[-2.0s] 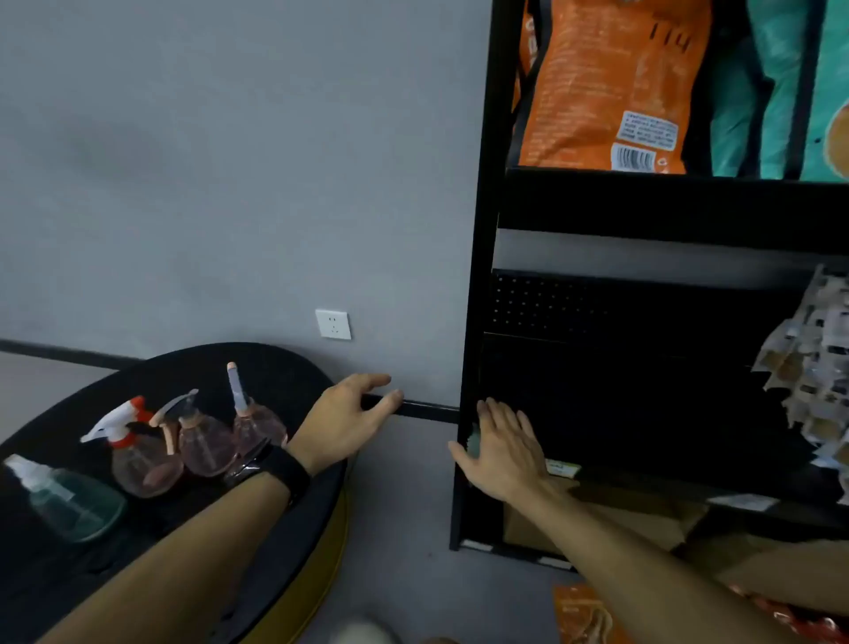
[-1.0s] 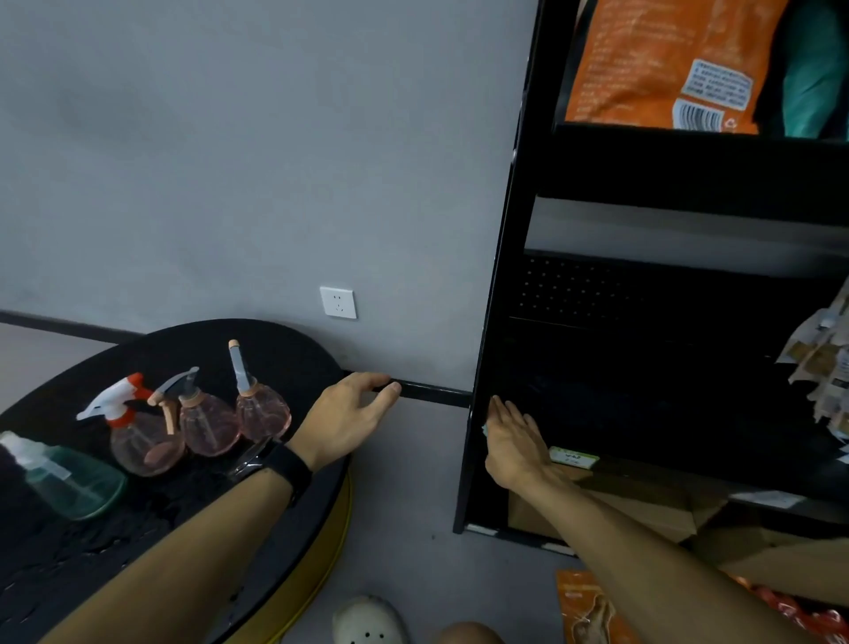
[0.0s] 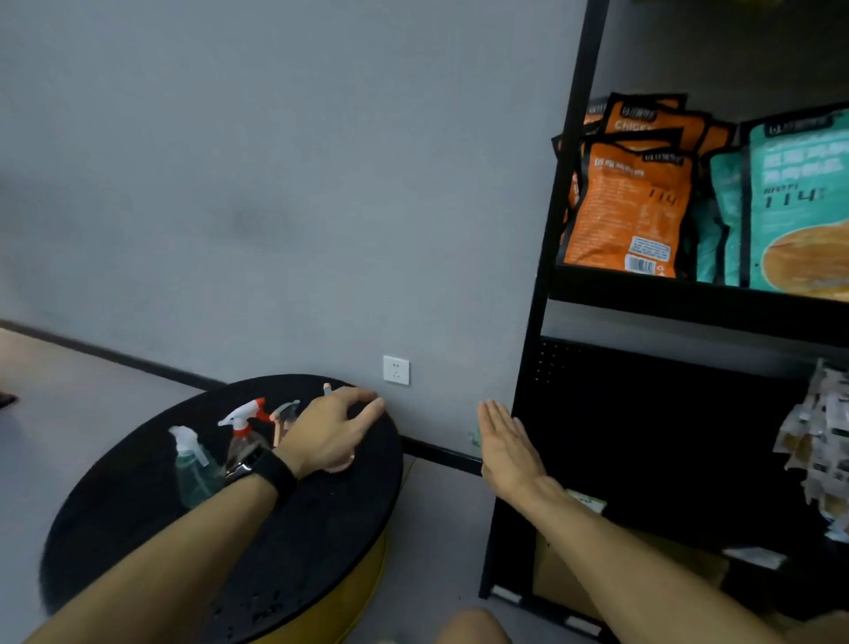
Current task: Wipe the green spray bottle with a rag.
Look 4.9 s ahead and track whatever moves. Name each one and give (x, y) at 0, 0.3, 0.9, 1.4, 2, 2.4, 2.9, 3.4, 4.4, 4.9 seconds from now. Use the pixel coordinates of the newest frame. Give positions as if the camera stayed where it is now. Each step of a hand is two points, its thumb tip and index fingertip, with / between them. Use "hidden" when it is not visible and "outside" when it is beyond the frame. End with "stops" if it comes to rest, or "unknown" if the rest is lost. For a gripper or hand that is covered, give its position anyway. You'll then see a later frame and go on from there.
green spray bottle: (195, 471) (195, 471) (195, 471) (195, 471) (195, 471) (195, 471) (193, 475) (198, 512) (194, 518) (200, 526)
green rag: (476, 437) (389, 431) (243, 460) (227, 457) (217, 460) (215, 466) (226, 470) (247, 486) (195, 537) (199, 518)
left hand: (380, 400)/(379, 391) (286, 420)/(293, 419) (141, 480)/(144, 466) (144, 482)/(139, 463) (177, 457)/(168, 450) (189, 453)/(182, 448) (189, 457)/(189, 456) (175, 487)/(182, 480) (194, 497)/(221, 503) (207, 499)/(234, 490)
right hand: (494, 451)/(488, 392) (413, 442)/(404, 383) (271, 467)/(255, 410) (252, 464)/(238, 411) (242, 464)/(224, 421) (241, 469)/(221, 430) (250, 475)/(234, 434) (265, 493)/(260, 449) (193, 564)/(199, 501) (201, 521)/(207, 482)

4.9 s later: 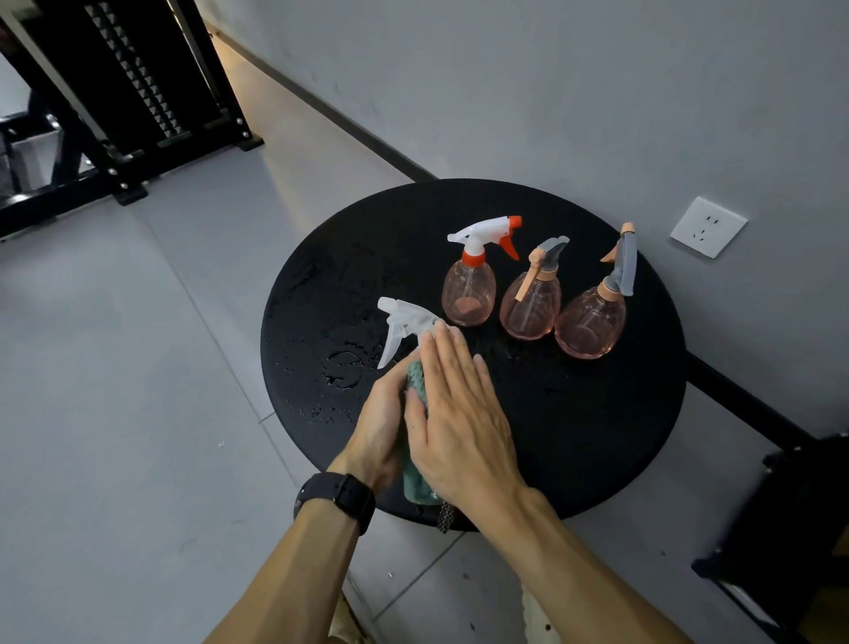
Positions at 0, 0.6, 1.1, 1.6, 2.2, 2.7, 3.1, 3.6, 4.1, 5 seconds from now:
green spray bottle: (411, 378) (412, 373) (405, 365) (408, 371) (448, 378) (432, 357) (443, 373) (425, 365) (436, 386) (434, 378)
green rag: (417, 382) (420, 380) (414, 390) (422, 392) (459, 367) (443, 387) (454, 358) (442, 373) (450, 348) (440, 356)
left hand: (427, 354)/(463, 354) (426, 351)/(465, 356) (411, 339)/(452, 355) (413, 339)/(451, 355) (461, 355)/(482, 386) (435, 335)/(480, 366) (441, 342)/(488, 345) (407, 333)/(470, 353) (440, 341)/(490, 362) (447, 343)/(486, 352)
right hand: (419, 389)/(432, 330) (419, 388)/(435, 326) (401, 404)/(429, 339) (399, 408)/(436, 334) (434, 383)/(476, 309) (421, 400)/(462, 333) (444, 360)/(473, 308) (431, 382)/(462, 327) (444, 352)/(466, 305) (438, 361)/(454, 305)

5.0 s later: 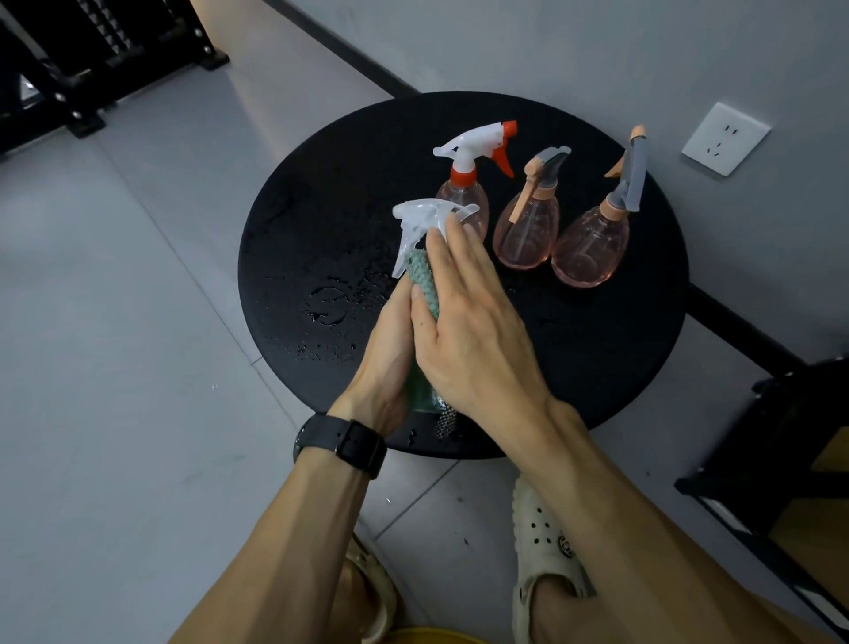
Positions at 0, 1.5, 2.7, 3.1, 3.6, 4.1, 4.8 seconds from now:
green spray bottle: (419, 305) (415, 273) (419, 323) (399, 305) (420, 324) (391, 280) (407, 301)
green rag: (423, 279) (422, 292) (440, 264) (429, 275) (442, 255) (390, 306) (428, 270)
left hand: (432, 265)/(474, 274) (419, 252)/(465, 269) (429, 250)/(471, 272) (401, 241)/(454, 262) (417, 246)/(473, 269) (385, 236)/(440, 262) (422, 245)/(468, 262)
right hand: (421, 284)/(438, 222) (414, 299)/(438, 232) (429, 263)/(453, 209) (412, 278)/(437, 222) (430, 257)/(455, 198) (392, 315)/(411, 250) (412, 277)/(435, 215)

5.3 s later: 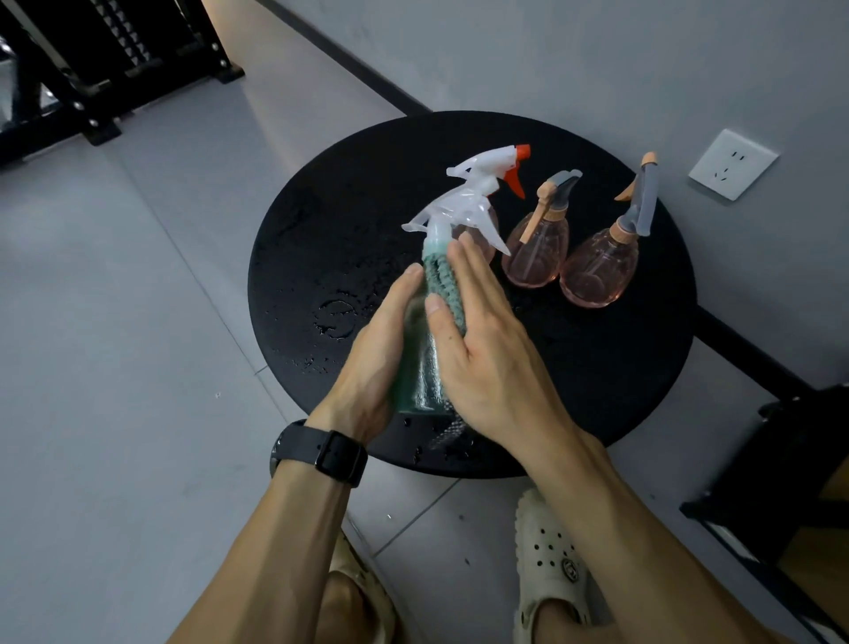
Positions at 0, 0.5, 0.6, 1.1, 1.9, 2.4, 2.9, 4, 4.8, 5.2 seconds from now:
green spray bottle: (421, 321) (414, 303) (415, 302) (417, 309) (384, 296) (409, 310) (388, 293) (460, 348) (449, 347) (422, 321)
green rag: (444, 288) (442, 304) (443, 306) (471, 275) (396, 309) (443, 273) (409, 305) (482, 262) (466, 273) (476, 269)
left hand: (431, 266)/(470, 290) (406, 256)/(449, 283) (409, 256)/(441, 282) (400, 251)/(422, 268) (390, 285)/(443, 276) (393, 275)/(456, 278) (384, 273)/(439, 275) (494, 322)/(473, 269) (479, 320)/(466, 275) (448, 277)/(418, 255)
right hand: (432, 295)/(454, 234) (427, 313)/(444, 255) (429, 315)/(446, 257) (460, 276)/(462, 243) (398, 310)/(415, 238) (442, 282)/(472, 210) (410, 308)/(433, 239) (480, 271)/(493, 210) (470, 283)/(474, 221) (474, 277)/(478, 218)

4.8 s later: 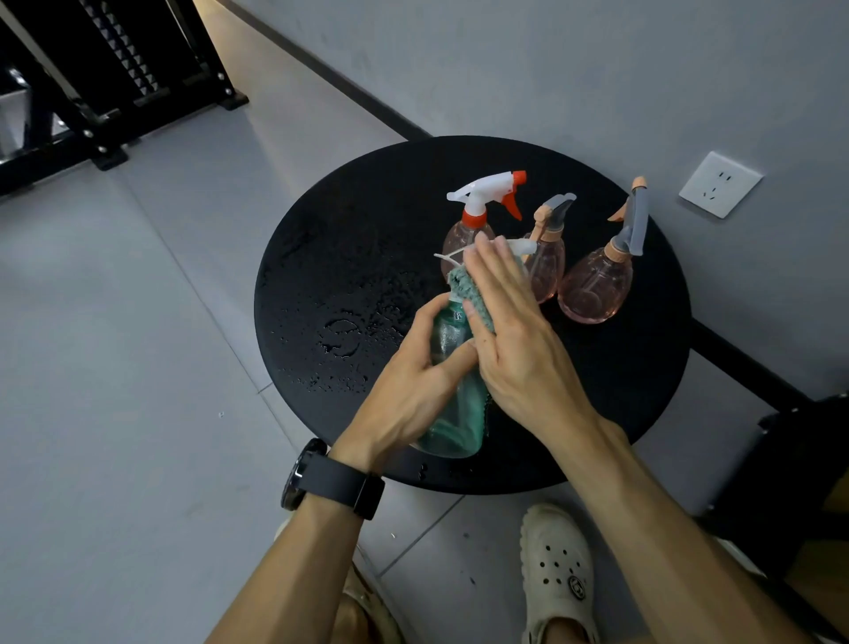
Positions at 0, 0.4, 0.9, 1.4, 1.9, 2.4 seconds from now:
green spray bottle: (454, 365) (427, 340) (446, 364) (434, 373) (432, 381) (419, 349)
green rag: (468, 293) (478, 290) (462, 283) (422, 321) (423, 321) (455, 302)
left hand: (481, 339)/(469, 296) (451, 298)/(422, 277) (461, 348)/(467, 319) (451, 353)/(461, 315) (458, 350)/(461, 329) (439, 311)/(425, 306)
right hand: (472, 304)/(475, 245) (476, 298)/(479, 242) (471, 292)/(472, 229) (446, 331)/(419, 265) (445, 329)/(418, 266) (454, 309)/(458, 249)

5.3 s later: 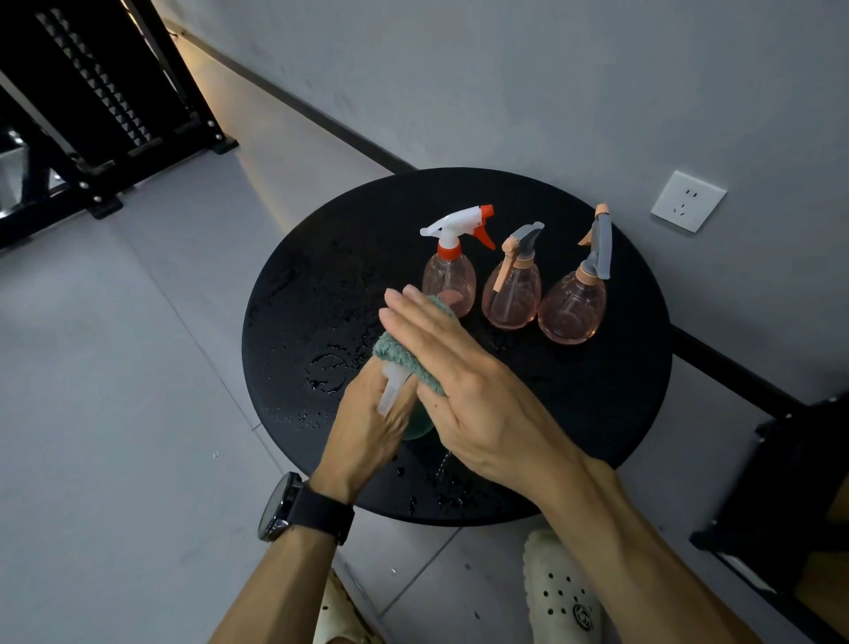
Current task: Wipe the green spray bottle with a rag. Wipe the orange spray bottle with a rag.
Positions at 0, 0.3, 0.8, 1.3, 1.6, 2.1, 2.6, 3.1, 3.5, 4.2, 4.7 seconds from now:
green spray bottle: (413, 405) (426, 390) (417, 399) (371, 381) (332, 366) (310, 357) (308, 354) stops
green rag: (403, 357) (440, 331) (415, 345) (443, 331) (427, 336) (417, 340) (418, 342) (427, 340) (432, 343) (478, 328) (484, 320)
left hand: (411, 378)/(419, 367) (441, 368)/(435, 331) (429, 359)/(433, 354) (379, 345)/(368, 337) (332, 332)/(326, 340) (310, 322)/(303, 324) (317, 331)/(289, 313) (332, 383)/(278, 346) (334, 388)/(274, 352) (410, 322)/(398, 323) (458, 259)/(431, 251)
right hand: (421, 370)/(387, 301) (451, 353)/(431, 281) (435, 359)/(410, 291) (462, 351)/(451, 276) (446, 357)/(434, 283) (433, 360)/(418, 287) (433, 364)/(418, 290) (444, 361)/(430, 288) (449, 363)/(435, 291) (492, 346)/(489, 269) (498, 336)/(498, 268)

